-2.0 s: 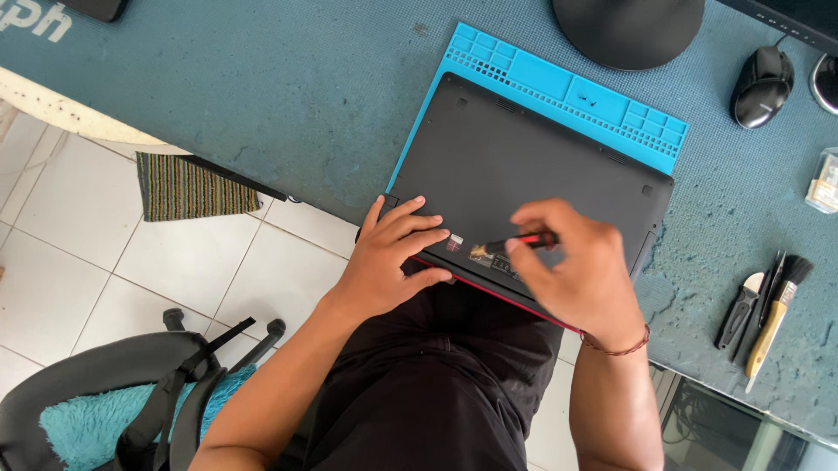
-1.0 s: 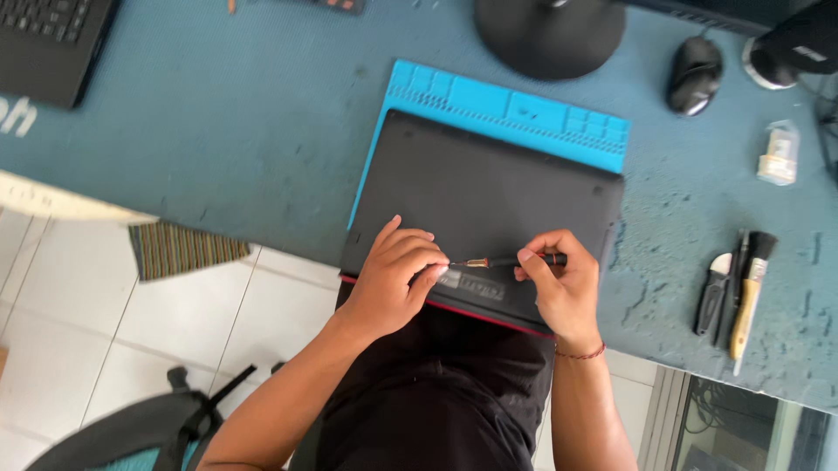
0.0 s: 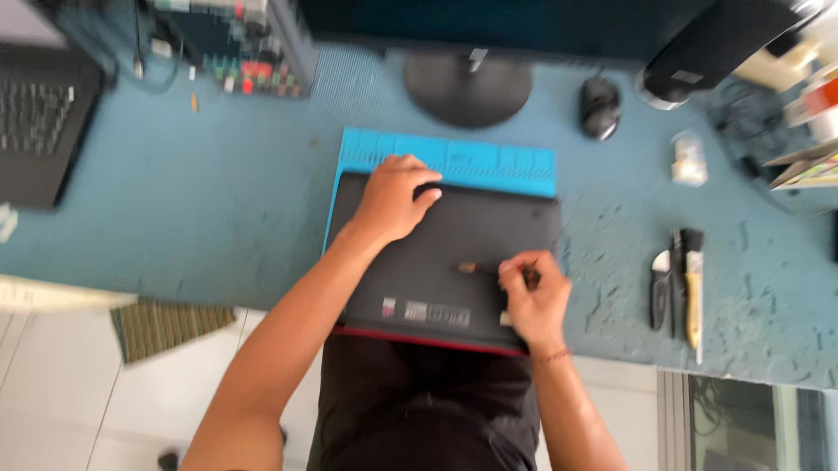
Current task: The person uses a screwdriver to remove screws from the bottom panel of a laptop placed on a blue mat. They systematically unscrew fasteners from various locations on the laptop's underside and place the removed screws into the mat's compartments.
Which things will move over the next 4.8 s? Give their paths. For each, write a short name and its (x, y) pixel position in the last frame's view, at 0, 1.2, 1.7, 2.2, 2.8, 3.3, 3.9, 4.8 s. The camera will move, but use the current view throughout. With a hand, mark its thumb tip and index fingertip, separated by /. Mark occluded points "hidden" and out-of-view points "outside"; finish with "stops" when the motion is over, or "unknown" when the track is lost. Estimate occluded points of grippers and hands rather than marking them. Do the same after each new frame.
black and red precision screwdriver: (492, 270) (328, 296) (305, 303) (293, 304) (293, 306) (292, 308) (291, 311) (289, 316)
left hand: (433, 195)/(438, 182) (324, 328)/(315, 310) stops
right hand: (509, 265)/(509, 268) (321, 293)/(334, 291) (292, 300)/(306, 296) (285, 301)/(312, 305) (295, 317)/(296, 317) (288, 319)/(299, 305) (289, 312)/(294, 308) (299, 317)/(289, 312)

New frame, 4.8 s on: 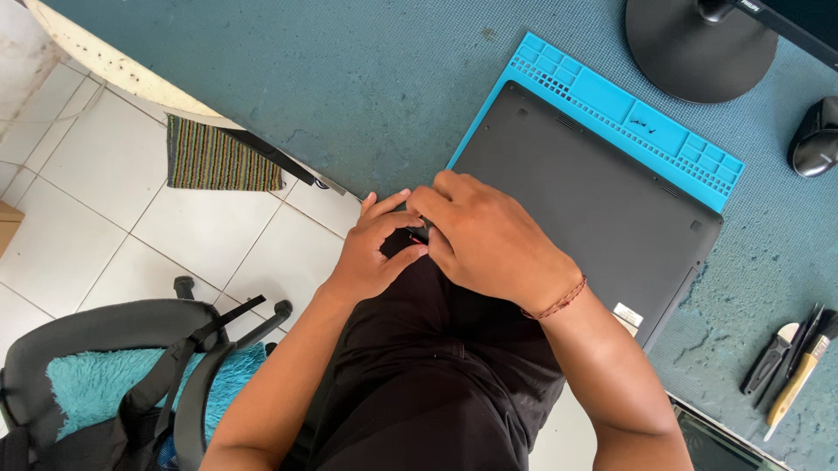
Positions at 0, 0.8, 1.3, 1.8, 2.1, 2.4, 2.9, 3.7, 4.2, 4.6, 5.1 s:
black and red precision screwdriver: (424, 225) (434, 212) (439, 204) hidden hidden hidden hidden (467, 213) (589, 257) (634, 268) (708, 194)
tiny black screw: hidden hidden hidden hidden hidden hidden hidden hidden (527, 246) (578, 248) (668, 173)
left hand: (428, 248)/(422, 227) (426, 248)/(421, 225) (428, 250)/(421, 226) (430, 251)/(420, 227) (430, 250)/(421, 226) (428, 250)/(423, 227) (429, 249)/(421, 227) (431, 249)/(424, 225) (498, 252)/(495, 233) (577, 253)/(577, 246) (660, 174)/(667, 175)
right hand: (432, 231)/(426, 222) (428, 231)/(424, 218) (427, 209)/(443, 197) (427, 217)/(431, 214) (431, 217)/(439, 208) (416, 222)/(436, 215) (434, 225)/(433, 214) (460, 209)/(463, 205) (615, 250)/(614, 254) (660, 262)/(659, 264) (733, 184)/(733, 189)

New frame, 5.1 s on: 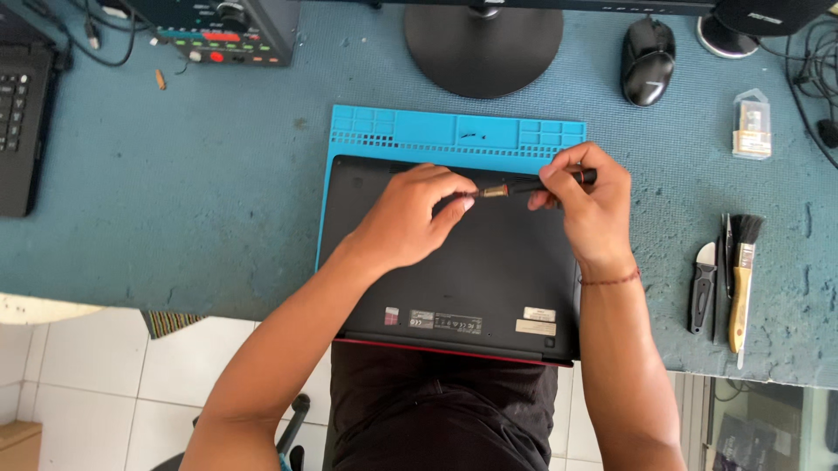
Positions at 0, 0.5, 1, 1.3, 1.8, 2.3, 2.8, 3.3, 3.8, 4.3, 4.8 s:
black and red precision screwdriver: (532, 186) (579, 166) (564, 186) (603, 239) (652, 270) (636, 241) (607, 232) (603, 240) (623, 225) (622, 221) (613, 229)
left hand: (465, 200)/(474, 196) (478, 139)/(481, 138) (481, 173)/(488, 156) (520, 300)/(524, 277) (537, 313)/(539, 280) (585, 310)/(578, 252) stops
right hand: (547, 169)/(549, 173) (599, 155)/(600, 159) (582, 174)/(583, 178) (613, 230)/(628, 235) (665, 261)/(679, 268) (633, 233)/(655, 236) (607, 242)/(605, 224) (606, 253)/(608, 235) (605, 224)/(634, 211) (622, 220)/(637, 214) (610, 237)/(610, 209)

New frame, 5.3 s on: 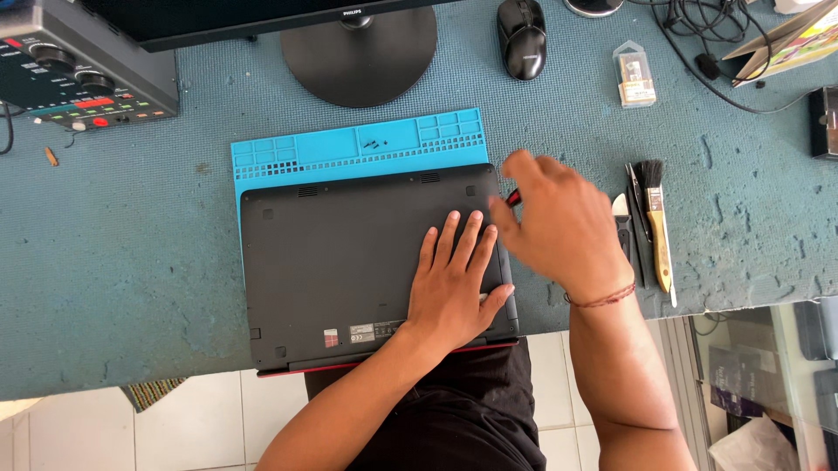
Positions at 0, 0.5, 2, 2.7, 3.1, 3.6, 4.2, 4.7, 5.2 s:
black and red precision screwdriver: (513, 199) (521, 196) (520, 203) (528, 235) (492, 280) (476, 270) (474, 264) (468, 267) (470, 273)
tiny black screw: hidden hidden hidden (461, 243) (430, 298) (411, 291) hidden hidden (414, 142)
left hand: (510, 285)/(494, 228) (510, 286)/(494, 229) (510, 287)/(494, 228) (459, 273)/(447, 236) (427, 304)/(425, 280) (412, 296)/(412, 292) (403, 145)/(400, 148) (411, 145)/(408, 148) (382, 202)/(381, 188)
right hand: (502, 202)/(510, 176) (517, 198)/(522, 176) (519, 220)/(511, 185) (548, 216)/(542, 230) (510, 259)/(505, 273) (493, 248)/(488, 260) (486, 250)/(480, 254) (483, 252)/(477, 260) (489, 258)/(482, 264)

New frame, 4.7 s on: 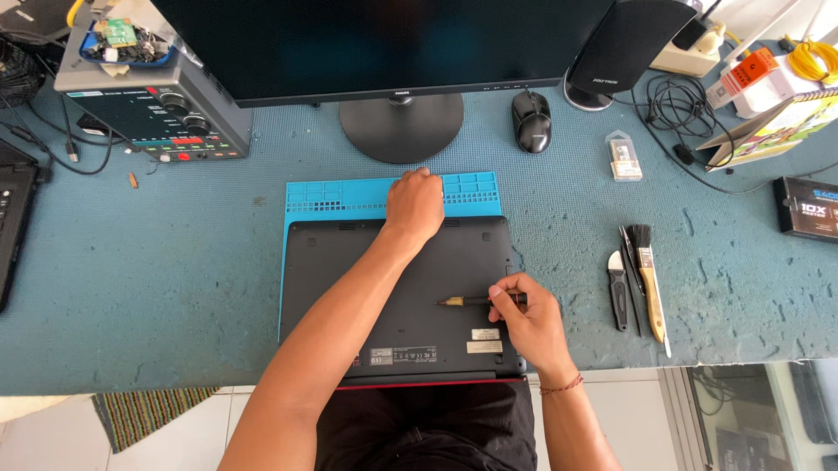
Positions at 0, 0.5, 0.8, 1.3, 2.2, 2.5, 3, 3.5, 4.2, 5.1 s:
black and red precision screwdriver: (482, 301) (484, 307) (454, 317) (366, 299) (275, 246) hidden hidden hidden hidden hidden
left hand: (435, 197)/(432, 200) (412, 238)/(411, 228) (350, 319)/(351, 314) (311, 339)/(288, 301) (295, 302)/(278, 269) (298, 304)/(280, 267) stops
right hand: (496, 288)/(490, 296) (501, 293)/(495, 299) (460, 310)/(466, 310) (369, 298)/(369, 293) (273, 243)/(280, 242) (266, 256)/(278, 245) (256, 254)/(278, 241) (259, 255)/(273, 250) (262, 255)/(264, 239) (255, 260)/(257, 246)

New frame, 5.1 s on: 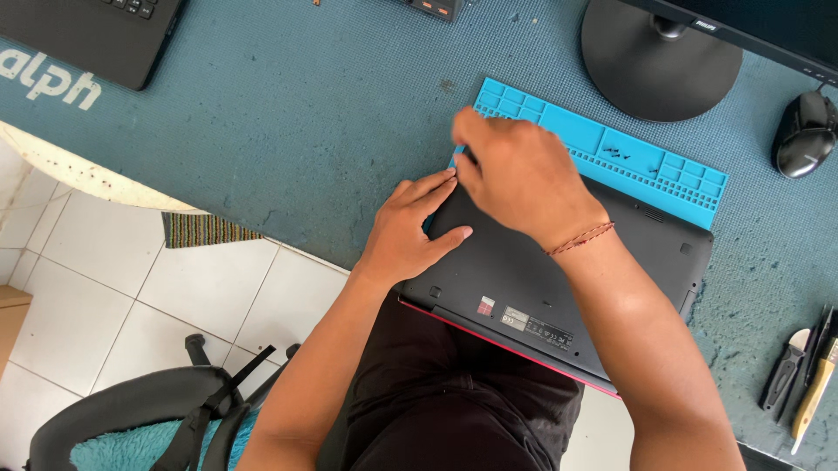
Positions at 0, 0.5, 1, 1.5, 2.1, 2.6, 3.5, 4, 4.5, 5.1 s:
black and red precision screwdriver: hidden (466, 164) (470, 154) hidden hidden (466, 162) (582, 205) (634, 264) (711, 274) (701, 273)
tiny black screw: hidden hidden hidden hidden hidden hidden (508, 214) (561, 259) hidden hidden
left hand: (466, 232)/(454, 179) (466, 232)/(455, 179) (469, 228)/(455, 177) (467, 230)/(454, 179) (467, 232)/(455, 179) (467, 228)/(455, 178) (468, 222)/(462, 187) (569, 284)/(570, 265) (620, 219)/(622, 220) (650, 170)/(646, 171)
right hand: (459, 163)/(471, 148) (469, 177)/(458, 156) (479, 159)/(483, 145) (470, 178)/(466, 158) (468, 167)/(478, 164) (472, 170)/(470, 159) (605, 187)/(605, 192) (664, 253)/(663, 255) (740, 275)/(741, 277) (733, 277)/(734, 279)

